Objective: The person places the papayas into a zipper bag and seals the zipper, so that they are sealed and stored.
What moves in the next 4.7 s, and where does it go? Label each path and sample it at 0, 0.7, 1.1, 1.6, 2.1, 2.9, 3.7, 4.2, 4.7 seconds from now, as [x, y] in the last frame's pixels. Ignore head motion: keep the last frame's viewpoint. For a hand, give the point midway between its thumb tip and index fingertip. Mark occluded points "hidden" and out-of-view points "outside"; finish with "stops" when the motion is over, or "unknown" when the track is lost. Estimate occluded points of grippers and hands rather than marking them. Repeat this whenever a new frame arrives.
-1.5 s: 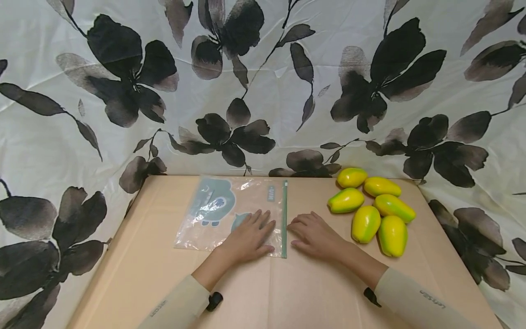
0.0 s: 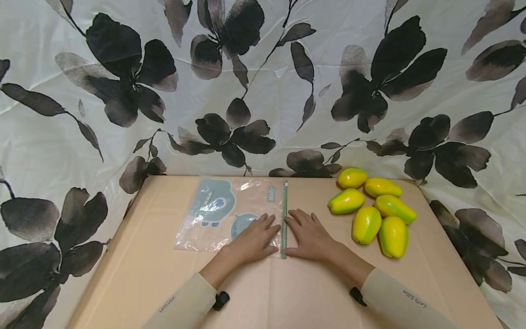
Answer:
left hand: [277, 238] [280, 224] [280, 223] [279, 223] [277, 222] [275, 221] [271, 221] [270, 220] [274, 223]

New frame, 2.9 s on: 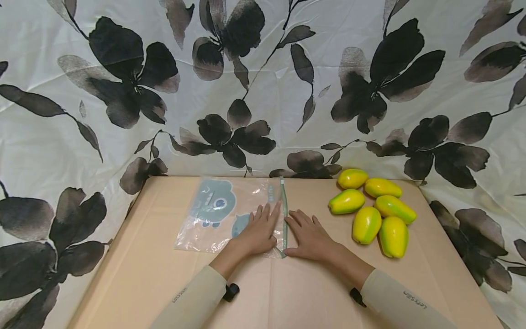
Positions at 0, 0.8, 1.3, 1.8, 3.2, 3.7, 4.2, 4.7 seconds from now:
right hand: [281, 235] [282, 236] [283, 231] [283, 224] [282, 220] [283, 218] stops

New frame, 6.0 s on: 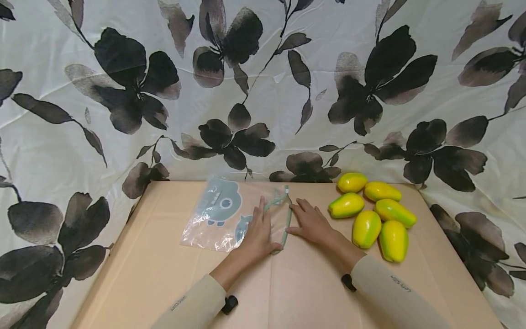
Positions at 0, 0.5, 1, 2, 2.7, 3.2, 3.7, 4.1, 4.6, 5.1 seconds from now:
yellow-green papaya: [347, 206] [347, 206] [347, 206] [347, 206] [347, 206] [347, 206] [345, 205] [344, 205] [339, 204] [329, 205]
right hand: [287, 218] [287, 218] [287, 218] [309, 209] [341, 204] [342, 205] [342, 205] [341, 205] [335, 205] [328, 206]

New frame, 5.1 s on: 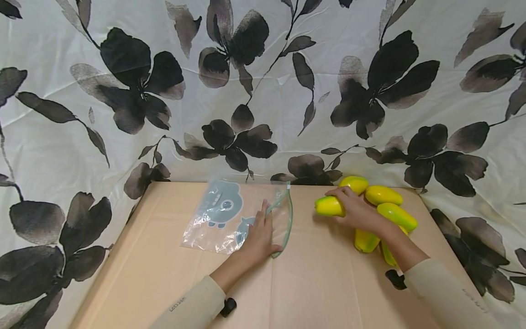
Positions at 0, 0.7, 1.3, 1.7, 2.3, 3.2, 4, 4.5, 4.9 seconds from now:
yellow-green papaya: [331, 207] [306, 209] [288, 207] [284, 208] [274, 209] [265, 204] stops
right hand: [330, 207] [305, 210] [291, 207] [288, 207] [284, 208] [283, 208] [322, 204] [345, 217] [360, 234]

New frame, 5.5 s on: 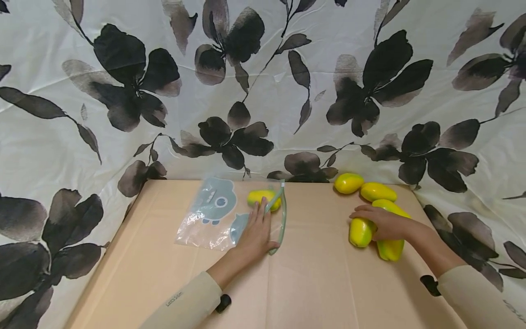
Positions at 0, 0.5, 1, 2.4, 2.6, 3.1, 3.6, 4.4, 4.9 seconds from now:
yellow-green papaya: [362, 229] [356, 227] [344, 217] [296, 204] [293, 203] [286, 206] [283, 205] [268, 203] [267, 203]
right hand: [359, 230] [355, 228] [343, 218] [300, 204] [298, 204] [292, 207] [288, 206] [283, 200] [290, 200]

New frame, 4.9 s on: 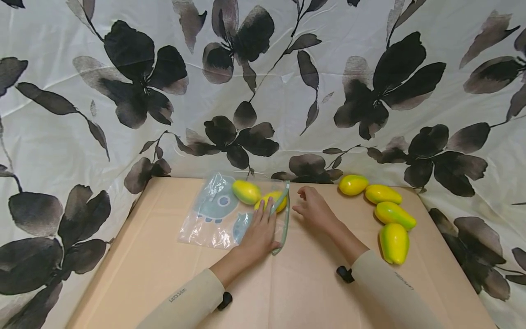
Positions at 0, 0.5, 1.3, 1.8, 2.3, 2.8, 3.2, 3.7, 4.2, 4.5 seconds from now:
yellow-green papaya: [394, 244] [394, 244] [394, 244] [394, 244] [395, 245] [386, 233] [367, 224] [341, 218] [316, 210] [306, 207]
right hand: [295, 201] [314, 202] [372, 214] [398, 231] [397, 235] [388, 228] [365, 218] [341, 216] [316, 210] [306, 206]

